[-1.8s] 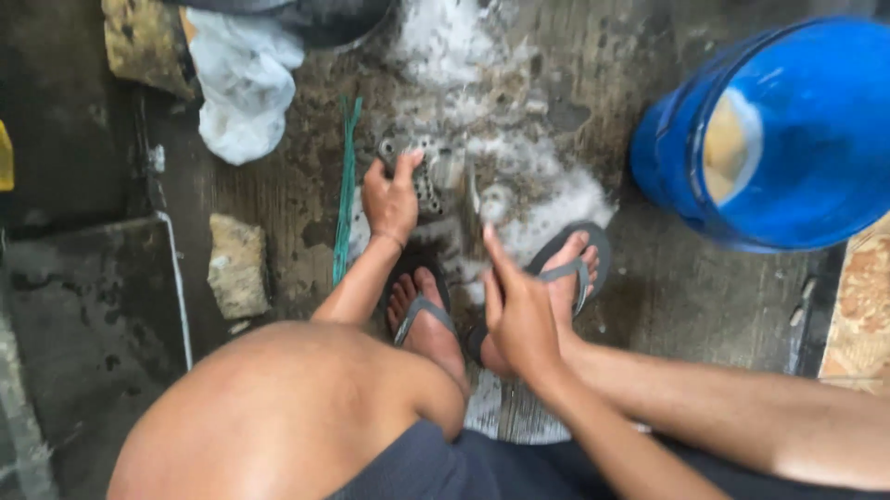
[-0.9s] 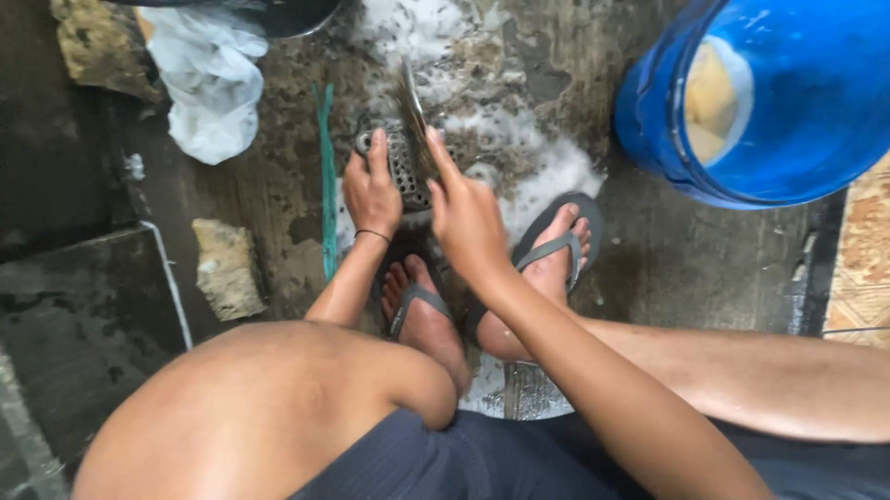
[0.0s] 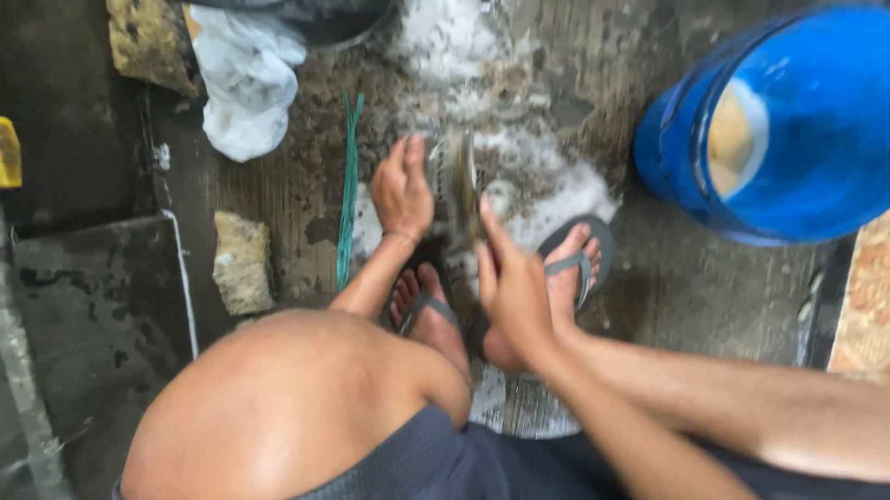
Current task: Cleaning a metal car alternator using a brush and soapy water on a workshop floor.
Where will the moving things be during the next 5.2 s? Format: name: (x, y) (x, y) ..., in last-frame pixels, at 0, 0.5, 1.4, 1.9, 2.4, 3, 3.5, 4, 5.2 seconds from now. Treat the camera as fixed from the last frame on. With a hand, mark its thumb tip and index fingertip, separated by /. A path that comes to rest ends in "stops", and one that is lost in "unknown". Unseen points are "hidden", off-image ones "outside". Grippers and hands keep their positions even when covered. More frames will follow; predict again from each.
perforated metal alternator housing: (439, 178) (432, 170) (438, 168) (433, 162) (420, 122) (420, 108) (437, 126) (432, 117) (434, 111)
red-handled wire brush: (469, 197) (458, 142) (467, 167) (808, 138) (772, 128) (731, 122) (788, 135) (807, 107) (450, 64)
left hand: (409, 134)/(408, 134) (405, 128)/(416, 126) (409, 129)/(419, 130) (434, 151)/(401, 104) (406, 47)/(424, 70) (452, 150)/(394, 68) (439, 172)/(441, 80) (462, 150)/(420, 68) (459, 156)/(415, 71)
right hand: (478, 239)/(477, 187) (472, 207)/(472, 153) (473, 226)/(472, 171) (775, 214)/(834, 139) (790, 151)/(779, 122) (755, 148)/(749, 136) (820, 168)/(792, 146) (845, 181)/(841, 96) (480, 125)/(465, 75)

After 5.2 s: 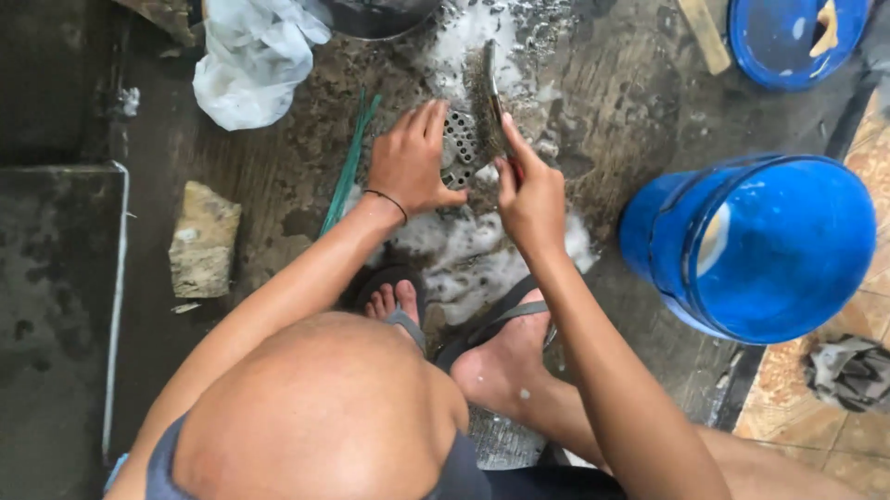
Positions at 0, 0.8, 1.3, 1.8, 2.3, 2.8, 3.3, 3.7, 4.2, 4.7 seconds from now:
red-handled wire brush: (494, 111) (515, 129) (493, 213) (504, 195) (510, 126) (492, 206) (494, 117) (485, 110) (510, 174) (515, 153)
right hand: (505, 174)/(506, 126) (504, 193)/(517, 149) (494, 244)/(514, 205) (501, 241)/(522, 203) (500, 182)/(524, 138) (488, 238)/(504, 193) (499, 177)/(505, 129) (507, 177)/(504, 122) (519, 234)/(522, 184) (507, 189)/(516, 146)

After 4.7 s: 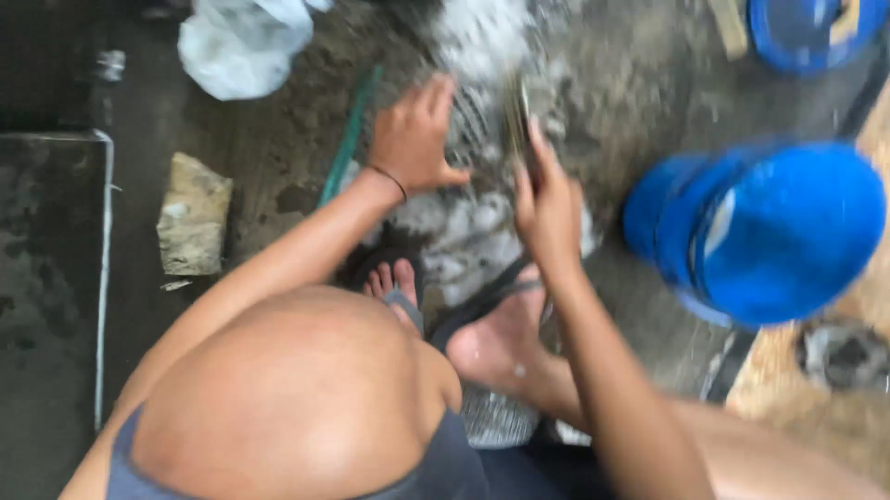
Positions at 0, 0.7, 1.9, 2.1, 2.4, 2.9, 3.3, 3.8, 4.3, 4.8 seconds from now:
perforated metal alternator housing: (464, 128) (452, 152) (453, 159) stops
red-handled wire brush: (520, 132) (515, 194) (490, 171) (492, 155) (489, 169) (492, 172) (492, 195) (515, 192) (511, 163) (510, 220)
left hand: (460, 178)/(449, 80) (460, 205)/(434, 104) (478, 205)/(428, 118) (478, 202)/(429, 117) (473, 199)/(426, 117) (474, 201)/(425, 120) (460, 209)/(426, 123) (463, 212)/(431, 126) (469, 208)/(440, 125) (466, 210)/(441, 122)
right hand: (511, 170)/(522, 124) (504, 252)/(520, 203) (487, 241)/(501, 193) (486, 213)/(502, 171) (488, 218)/(499, 173) (486, 234)/(501, 189) (488, 255)/(504, 212) (510, 237)/(524, 196) (505, 218)/(529, 178) (510, 250)/(529, 214)

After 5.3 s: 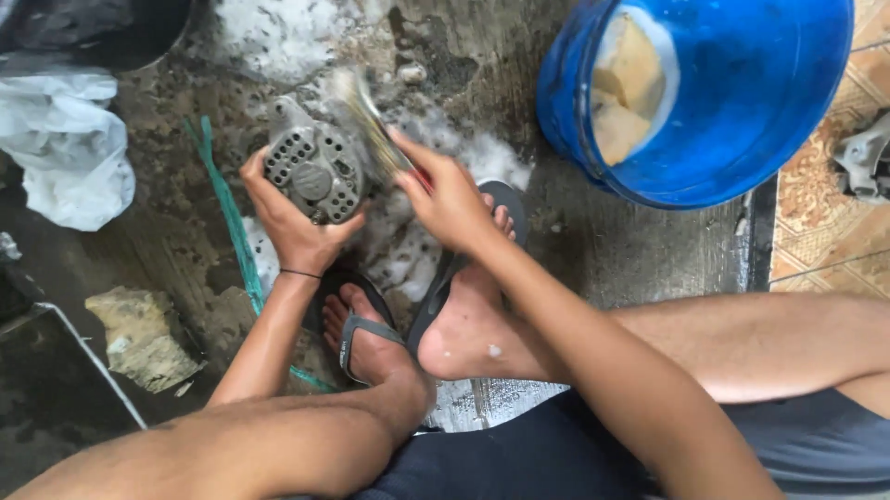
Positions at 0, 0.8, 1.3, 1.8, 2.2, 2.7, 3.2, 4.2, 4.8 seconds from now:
perforated metal alternator housing: (314, 174) (305, 179) (291, 173) (307, 175) (310, 171) (306, 176) (295, 187) (181, 229) outside
red-handled wire brush: (381, 136) (292, 107) (346, 186) (289, 163) (310, 161) (386, 50) (318, 150) stops
left hand: (366, 204)/(264, 147) (359, 212)/(257, 151) (358, 215)/(255, 155) (362, 212)/(258, 155) (363, 208)/(261, 151) (353, 218)/(245, 145) (336, 233)/(246, 157) outside outside
right hand: (400, 179)/(389, 132) (349, 180)/(321, 120) (384, 244)/(362, 188) (357, 216)/(325, 162) (362, 215)/(344, 162) (428, 117)/(422, 47) (341, 119)/(357, 50) (127, 234)/(110, 156) outside

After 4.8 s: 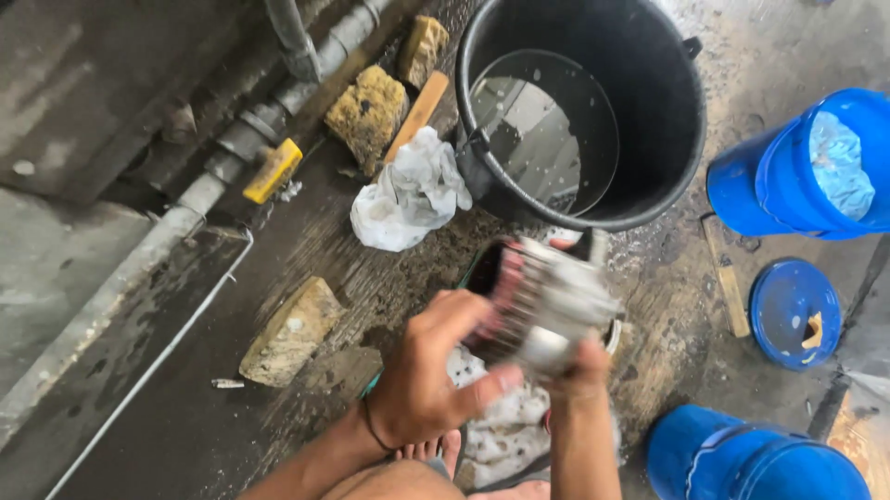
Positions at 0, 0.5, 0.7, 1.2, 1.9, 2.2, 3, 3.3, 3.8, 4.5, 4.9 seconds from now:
perforated metal alternator housing: (542, 306) (386, 207) (392, 183) (414, 162) (410, 160) (407, 173) (413, 176) (407, 193) (432, 234) (538, 343) (536, 364)
red-handled wire brush: (612, 337) (612, 337) (612, 337) (612, 337) (612, 337) (612, 337) (612, 337) (612, 337) (612, 337) (604, 364) (627, 402)
left hand: (510, 364)/(504, 324) (322, 166)/(360, 160) (328, 154)/(350, 152) (358, 137)/(379, 143) (347, 130)/(388, 127) (341, 145)/(382, 139) (363, 154)/(360, 203) (359, 167)/(354, 211) (390, 211)/(374, 248) (544, 372)/(527, 348) (544, 369)/(526, 352)
right hand: (582, 356)/(550, 243) (555, 89)/(555, 101) (564, 106)/(588, 121) (485, 59)/(470, 103) (489, 66)/(493, 117) (553, 32)/(544, 61) (551, 33)/(535, 61) (525, 105)/(539, 137) (622, 209)/(594, 217) (583, 398)/(636, 382) (617, 445)/(659, 428)

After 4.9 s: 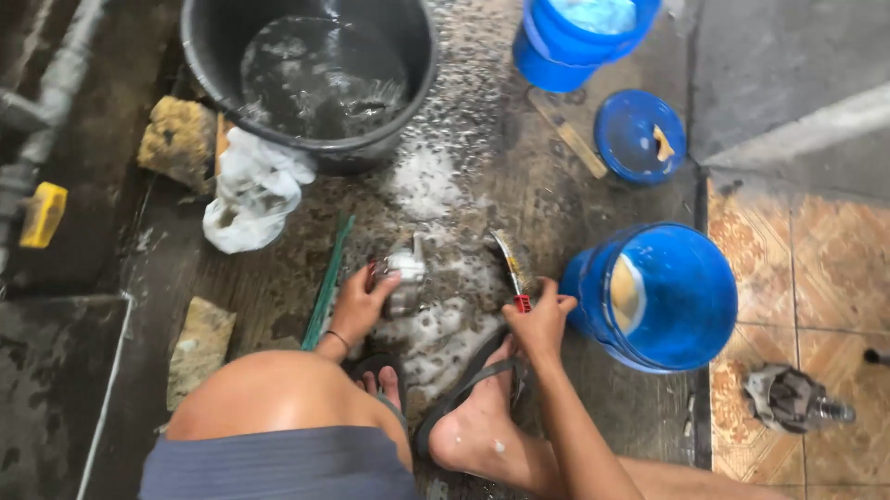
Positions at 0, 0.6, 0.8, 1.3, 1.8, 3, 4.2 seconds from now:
red-handled wire brush: (512, 274) (693, 287) (695, 278) (670, 306) (629, 296) (445, 287) (443, 304)
left hand: (402, 274)/(392, 270) (414, 282)/(401, 278) (418, 285)/(403, 281) (419, 273)/(402, 277) (410, 273)/(387, 282) (394, 263)/(391, 282) (405, 264)/(396, 284)
right hand: (510, 310)/(541, 280) (692, 333)/(698, 314) (697, 327)/(701, 307) (700, 347)/(689, 318) (636, 307)/(625, 289) (443, 337)/(445, 299) (444, 313)/(447, 277)

